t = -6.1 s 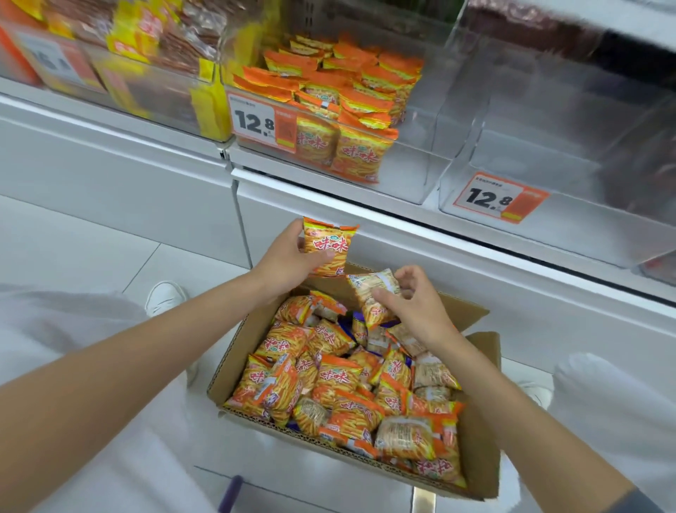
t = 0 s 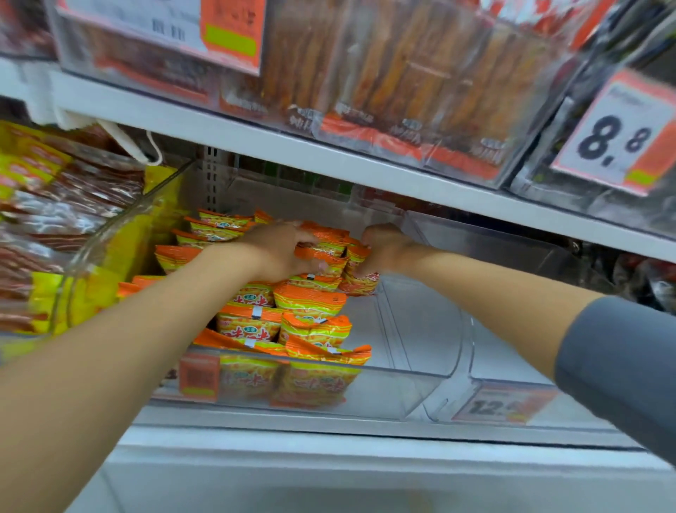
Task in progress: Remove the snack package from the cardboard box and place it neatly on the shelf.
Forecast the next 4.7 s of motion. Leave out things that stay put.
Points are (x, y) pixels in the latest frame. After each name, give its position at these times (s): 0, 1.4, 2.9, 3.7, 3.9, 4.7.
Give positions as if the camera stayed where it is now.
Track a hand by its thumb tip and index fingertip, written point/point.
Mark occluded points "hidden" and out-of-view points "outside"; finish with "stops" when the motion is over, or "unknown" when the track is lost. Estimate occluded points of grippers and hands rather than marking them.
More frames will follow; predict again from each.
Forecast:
orange snack packet: (359, 270) (423, 307) stops
orange snack packet: hidden hidden outside (365, 282) (362, 293) (362, 301)
left hand: (315, 261)/(312, 241) outside outside/(414, 479) (335, 290)/(326, 256) stops
right hand: (352, 274)/(362, 249) outside outside/(414, 512) (374, 308)/(363, 263) (363, 317)/(358, 269) (363, 303)/(377, 288)

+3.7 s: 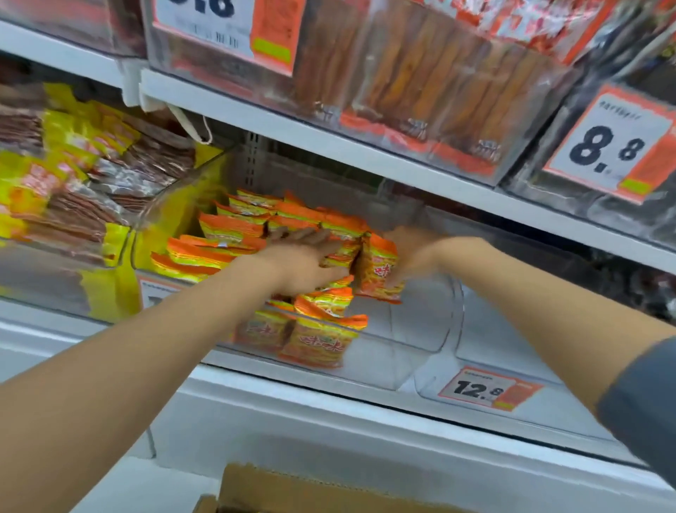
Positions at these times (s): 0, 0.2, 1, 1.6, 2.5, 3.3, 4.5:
orange snack packet: (377, 268) (374, 278) (371, 284) (373, 283) (384, 287) stops
left hand: (346, 269)/(343, 239) (346, 268)/(344, 238) (345, 265)/(342, 239) (345, 266)/(342, 240) outside outside/(286, 506) outside/(291, 495)
right hand: (382, 291)/(377, 250) (371, 298)/(372, 256) (372, 285)/(386, 273) (376, 280)/(386, 266) outside outside (365, 500)/(353, 505)

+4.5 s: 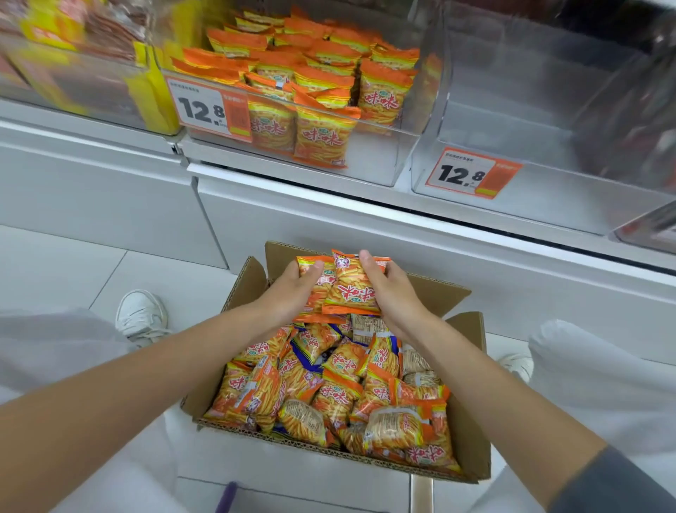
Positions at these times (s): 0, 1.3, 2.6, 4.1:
orange snack packet: (314, 288) (355, 144) hidden hidden
orange snack packet: (356, 283) (392, 167) (376, 132) (378, 134)
left hand: (328, 260)/(311, 261) (389, 189)/(375, 131) (373, 83)/(370, 81) (312, 53)/(316, 46)
right hand: (357, 251)/(355, 267) (382, 181)/(370, 114) (376, 136)/(403, 110) (372, 80)/(372, 69)

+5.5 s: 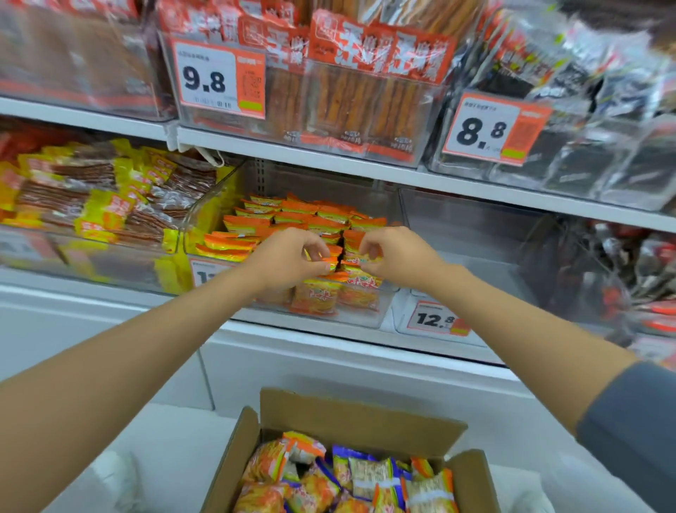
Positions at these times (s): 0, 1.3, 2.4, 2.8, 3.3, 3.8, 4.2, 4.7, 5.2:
orange snack packet: hidden (340, 468) (313, 423) (334, 419) (354, 359) (375, 261) (363, 294) (364, 300) (364, 300)
blue-edged snack packet: hidden hidden (366, 438) (358, 411) (385, 351) (481, 265) (473, 262) (461, 265) (413, 245)
left hand: (333, 266)/(330, 259) (343, 483)/(330, 444) (316, 426)/(305, 402) (353, 408)/(347, 396) (373, 337)/(366, 323) (378, 254)/(378, 243) (363, 286)/(364, 276) (402, 244)/(396, 242) (417, 231)/(407, 211)
right hand: (359, 267)/(361, 259) (364, 461)/(360, 441) (367, 454)/(369, 403) (359, 411)/(360, 386) (385, 350)/(385, 305) (470, 270)/(499, 251) (463, 266)/(491, 250) (451, 266)/(475, 246) (405, 249)/(423, 234)

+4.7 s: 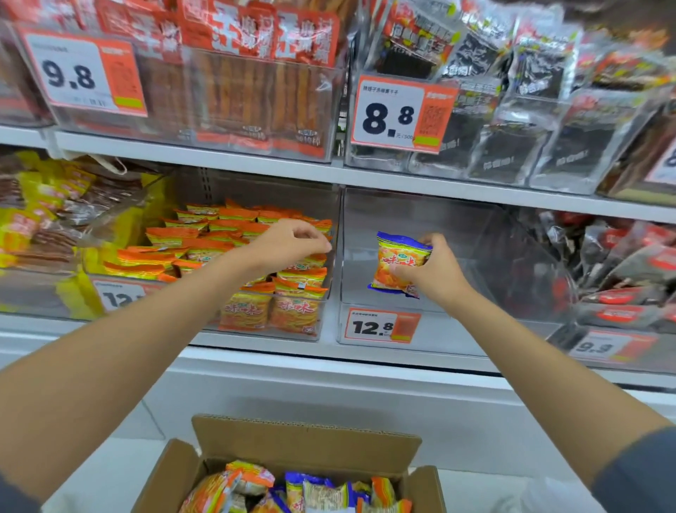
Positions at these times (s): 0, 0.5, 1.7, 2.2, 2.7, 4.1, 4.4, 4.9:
blue-edged snack packet: (399, 265) (363, 247) (363, 234) stops
orange snack packet: outside outside outside outside (337, 489) (305, 296) (312, 261) (303, 265)
orange snack packet: hidden hidden hidden hidden hidden (231, 319) (205, 256) (214, 263)
left hand: (331, 247)/(328, 246) (353, 232)/(345, 211) (350, 233)/(339, 226) (284, 454)/(281, 445) outside/(331, 465) (239, 298)/(222, 294) (217, 247)/(189, 237) (220, 250)/(188, 243)
right hand: (390, 267)/(416, 245) (355, 252)/(375, 234) (386, 268)/(388, 249) (362, 495)/(356, 482) (333, 469)/(340, 487) (297, 304)/(294, 277) (294, 267)/(295, 238) (293, 267)/(288, 249)

